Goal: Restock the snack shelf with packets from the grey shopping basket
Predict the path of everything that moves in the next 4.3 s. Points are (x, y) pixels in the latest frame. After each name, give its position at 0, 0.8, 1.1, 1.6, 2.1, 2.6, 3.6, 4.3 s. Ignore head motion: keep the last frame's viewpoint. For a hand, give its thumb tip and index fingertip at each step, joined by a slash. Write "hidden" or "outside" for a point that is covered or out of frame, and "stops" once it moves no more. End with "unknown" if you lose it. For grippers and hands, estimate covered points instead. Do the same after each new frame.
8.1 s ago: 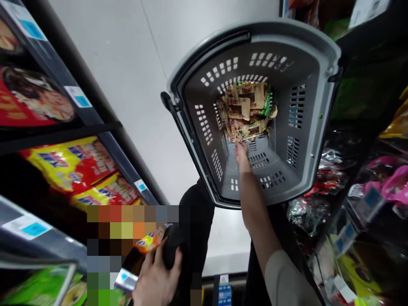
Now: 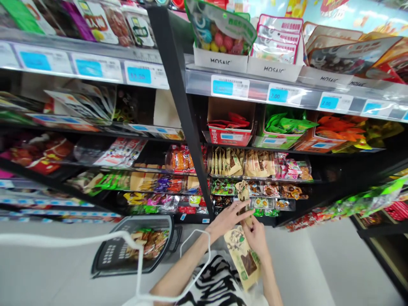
beige snack packet with green print: (245, 201) (225, 187) (218, 156) hidden hidden hidden hidden hidden
beige snack packet with green print: (243, 256) (237, 253) (243, 252) (248, 252) (254, 223) (254, 212) (240, 200) (238, 162)
left hand: (235, 215)/(252, 211) (225, 184)/(222, 187) (224, 162)/(225, 164) (221, 159)/(222, 159) (234, 183)/(234, 177) (248, 211)/(248, 207) (246, 209)/(244, 204) (249, 264)/(248, 263)
right hand: (242, 222)/(245, 226) (235, 223)/(236, 227) (245, 224)/(246, 231) (251, 228)/(252, 234) (250, 229)/(250, 226) (259, 213)/(253, 211) (242, 214)/(241, 215) (237, 166)/(234, 172)

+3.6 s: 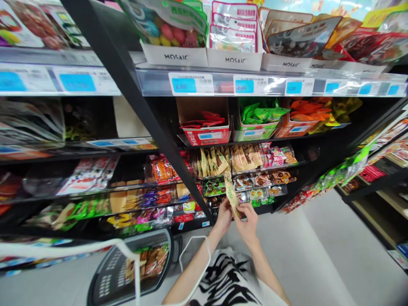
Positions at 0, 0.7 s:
beige snack packet with green print: (231, 196) (223, 159)
left hand: (239, 203)/(237, 199) (251, 253)/(250, 252)
right hand: (235, 209)/(235, 210) (223, 164)/(222, 170)

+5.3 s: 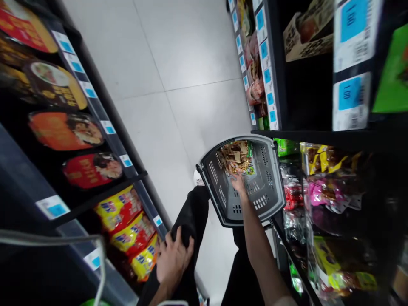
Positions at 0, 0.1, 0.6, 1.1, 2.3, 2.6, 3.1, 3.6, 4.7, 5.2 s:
beige snack packet with red print: hidden hidden hidden hidden (236, 167) (248, 206) hidden hidden hidden hidden
stack of beige snack packets: hidden hidden hidden hidden (229, 169) (240, 209) hidden hidden hidden hidden
left hand: (188, 241)/(183, 227) (187, 238)/(181, 225) (181, 236)/(178, 220) (173, 240)/(176, 227) (178, 242)/(179, 230) (191, 243)/(181, 232) unknown
right hand: (232, 179)/(230, 174) (227, 174)/(225, 169) (232, 163)/(232, 161) (230, 165)/(233, 163) (229, 175)/(230, 176) (242, 215)/(240, 214) unknown

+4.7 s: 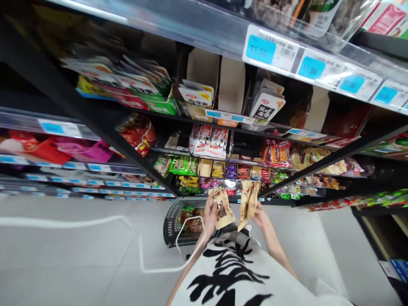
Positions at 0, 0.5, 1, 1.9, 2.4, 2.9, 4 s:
beige snack packet with red print: (249, 204) (238, 203) (285, 206) hidden hidden (275, 199) (315, 221)
stack of beige snack packets: (210, 206) (219, 203) (225, 212) (230, 214) (229, 211) (229, 217) (229, 217)
right hand: (247, 207)/(246, 201) (244, 204)/(243, 205) (285, 205)/(269, 199) (244, 219)/(243, 211) (242, 218)/(244, 210) (276, 200)/(277, 198) (283, 202)/(287, 203)

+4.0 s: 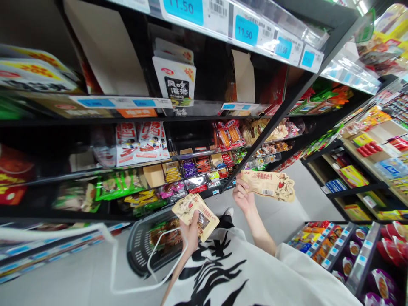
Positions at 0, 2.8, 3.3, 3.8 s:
beige snack packet with red print: (268, 184) (280, 127) hidden hidden
stack of beige snack packets: (196, 216) hidden hidden (262, 188)
right hand: (240, 180)/(244, 179) (278, 134)/(279, 130) unknown

